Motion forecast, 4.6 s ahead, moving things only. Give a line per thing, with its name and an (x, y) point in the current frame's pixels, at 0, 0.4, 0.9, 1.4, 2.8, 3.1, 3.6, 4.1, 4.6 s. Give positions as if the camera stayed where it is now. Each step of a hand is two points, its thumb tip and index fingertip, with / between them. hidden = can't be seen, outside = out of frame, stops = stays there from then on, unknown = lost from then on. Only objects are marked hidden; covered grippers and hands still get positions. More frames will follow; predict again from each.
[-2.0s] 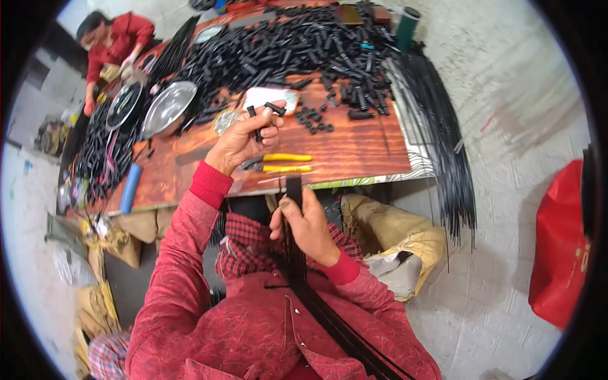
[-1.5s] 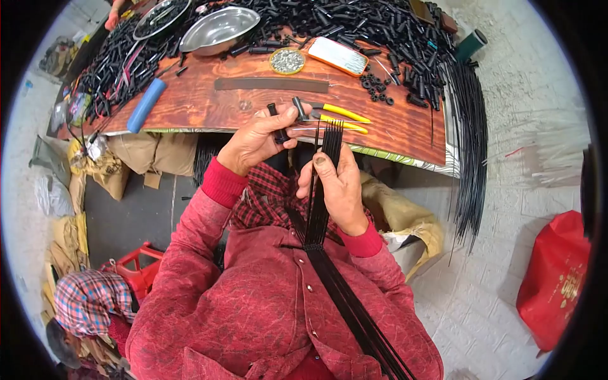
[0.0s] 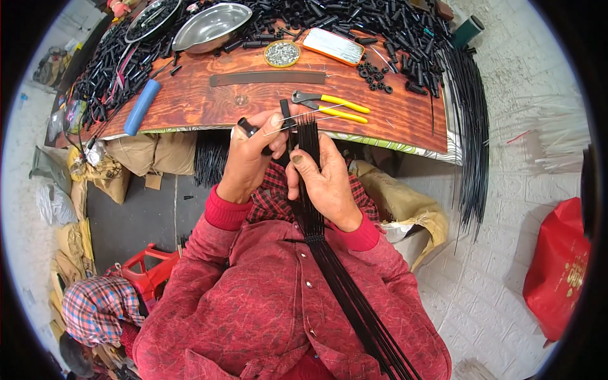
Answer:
short black plastic notch piece: (285, 110) (282, 108) (276, 107) (275, 107) (270, 111) (270, 111) (271, 110) (275, 111) (280, 109)
long black plastic runner sleeve: (253, 134) (245, 132) (239, 129) (237, 127) (231, 124) (231, 125) (233, 126) (228, 127) (229, 124)
left hand: (279, 118)/(294, 110) (283, 129)/(286, 109) (275, 125)/(280, 109) (272, 122)/(279, 109) (260, 124)/(268, 104) (262, 125)/(269, 103) (265, 127)/(273, 111) (260, 123)/(260, 117) (258, 117)/(259, 122)
right hand: (294, 152)/(294, 150) (293, 145)/(292, 144) (294, 142)/(285, 151) (294, 139)/(278, 146) (284, 135)/(269, 129) (285, 134)/(270, 128) (281, 133)/(269, 127) (286, 135)/(274, 125) (290, 133)/(280, 125)

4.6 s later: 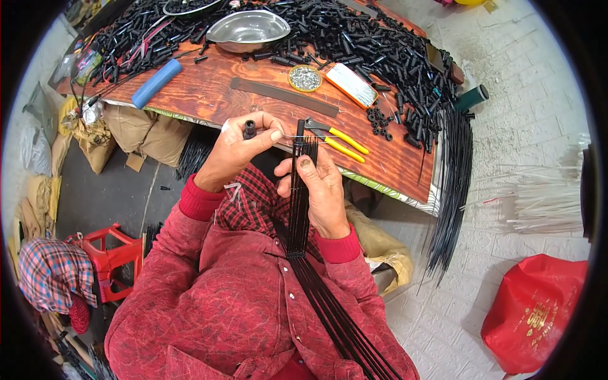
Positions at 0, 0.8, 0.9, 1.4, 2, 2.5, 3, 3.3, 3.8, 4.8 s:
short black plastic notch piece: (300, 131) (296, 131) (297, 131) (296, 133) (286, 136) (278, 139) hidden hidden hidden hidden
long black plastic runner sleeve: (249, 130) (246, 125) (247, 125) (255, 116) (273, 101) (272, 110) (272, 114) (272, 113) (274, 113) (265, 118)
left hand: (279, 132)/(277, 137) (277, 134)/(276, 137) (279, 134)/(277, 137) (261, 112)/(276, 104) (267, 102)/(286, 88) (275, 117)/(289, 94) (274, 119)/(285, 93) (271, 116)/(285, 93) (273, 116)/(284, 96) (264, 124)/(277, 102)

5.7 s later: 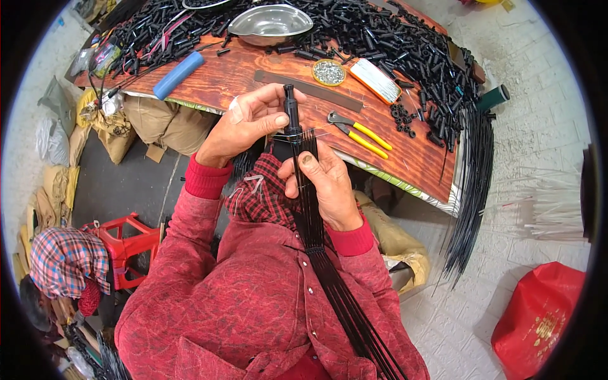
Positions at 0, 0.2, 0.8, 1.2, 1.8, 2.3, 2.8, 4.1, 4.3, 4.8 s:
bundle of black umbrella ribs: (313, 239) (313, 239) (314, 239) (312, 239) (314, 239) (309, 238) (306, 239) (312, 238) (311, 234) (314, 149)
long black plastic runner sleeve: (292, 108) (291, 108) (292, 110) (292, 109) (291, 111) (299, 111) (300, 109) (299, 108) (300, 101) (344, 69)
left hand: (289, 120)/(300, 97) (289, 121)/(300, 96) (289, 124)/(298, 97) (292, 139)/(298, 95) (289, 133)/(299, 96) (284, 136)/(304, 91) (290, 130)/(304, 100) (293, 135)/(301, 117) (293, 121)/(306, 109) (308, 197)/(301, 100)
right hand: (304, 152)/(290, 147) (304, 152)/(291, 146) (305, 152)/(291, 150) (305, 151)/(291, 146) (305, 153)/(290, 147) (312, 151)/(299, 140) (311, 149)/(298, 141) (311, 149)/(294, 142) (310, 137)/(296, 129) (338, 90)/(331, 84)

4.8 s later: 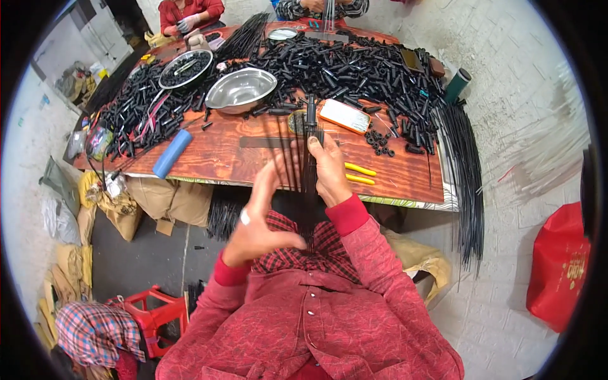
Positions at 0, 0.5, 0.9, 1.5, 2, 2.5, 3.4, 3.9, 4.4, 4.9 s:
bundle of black umbrella ribs: (306, 195) (287, 180) (299, 189) (297, 220) (299, 227) (303, 224) (303, 223) (299, 207) (292, 211) (287, 181)
long black plastic runner sleeve: (312, 117) (285, 107) (291, 113) (285, 138) (283, 146) (289, 137) (286, 138) (284, 125) (271, 133) (286, 112)
left hand: (307, 237)/(280, 158) (287, 149)/(275, 125) (280, 178)/(275, 138) (267, 170)/(263, 175) (273, 173)/(266, 178) (270, 165)/(269, 162) (273, 163)/(273, 168) (264, 199)/(259, 174) (258, 188)/(263, 158) (265, 201)/(253, 149)
right hand: (311, 137)/(304, 133) (289, 141)/(284, 127) (300, 144)/(290, 137) (296, 176)/(278, 155) (296, 181)/(277, 166) (302, 173)/(283, 159) (298, 173)/(281, 162) (292, 161)/(283, 158) (283, 170)/(273, 154) (286, 146)/(282, 132)

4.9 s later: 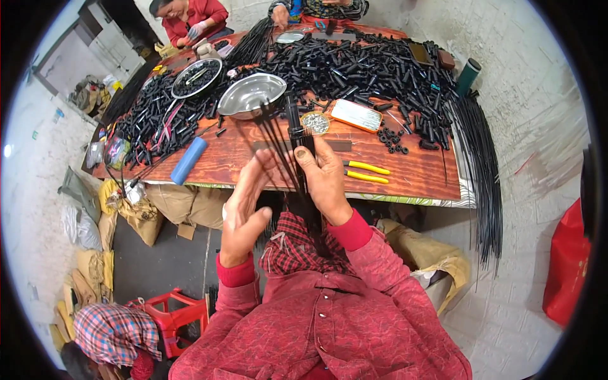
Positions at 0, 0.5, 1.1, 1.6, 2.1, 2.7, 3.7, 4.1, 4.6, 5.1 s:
bundle of black umbrella ribs: (298, 185) (291, 180) (295, 178) (292, 181) (292, 187) (292, 187) (290, 187) (292, 193) (288, 195) (287, 196)
long black plastic runner sleeve: (293, 117) (280, 116) (288, 112) (282, 116) (274, 119) (274, 119) (267, 129) (266, 134) (260, 139) (261, 140)
left hand: (275, 205)/(262, 156) (284, 147)/(279, 132) (291, 132)/(292, 123) (288, 135)/(289, 122) (280, 139)/(281, 125) (278, 142)/(279, 127) (270, 157)/(271, 143) (268, 155)/(270, 140) (260, 161)/(261, 143) (261, 163)/(262, 141)
right hand: (296, 150)/(290, 137) (288, 148)/(296, 125) (294, 146)/(300, 125) (297, 156)/(303, 136) (292, 156)/(294, 160) (289, 157)/(293, 159) (288, 167)/(289, 166) (289, 170)/(294, 171) (281, 176)/(291, 179) (282, 179)/(295, 182)

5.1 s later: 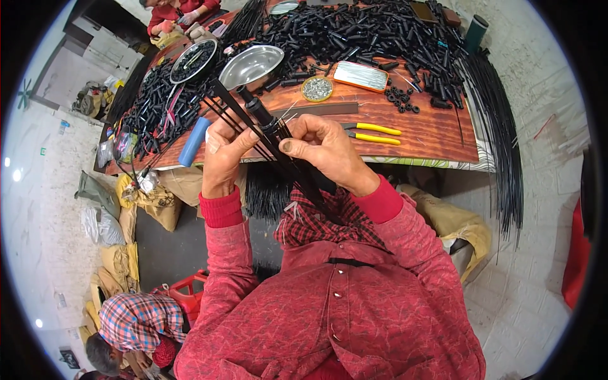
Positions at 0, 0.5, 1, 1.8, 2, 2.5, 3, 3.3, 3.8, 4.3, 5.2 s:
long black plastic runner sleeve: (257, 108) (257, 103) (253, 105) (259, 104) (258, 105) (248, 125) (261, 108) (263, 95) (257, 96) stops
left hand: (258, 131)/(258, 109) (260, 131)/(262, 113) (259, 128)/(261, 113) (265, 129)/(267, 108) (264, 131)/(264, 107) (261, 148)/(263, 126) (266, 120)/(279, 95) (268, 115)/(275, 85) (270, 120)/(267, 102) (275, 123)/(272, 111) (275, 125)/(270, 109)
right hand: (283, 146)/(297, 148) (281, 143)/(293, 145) (280, 141)/(285, 143) (281, 142)/(291, 142) (283, 145)/(294, 144) (279, 161)/(291, 159) (285, 147)/(295, 148) (285, 139)/(297, 140) (283, 137)/(294, 137) (286, 140)/(297, 137) (293, 142)/(298, 132)

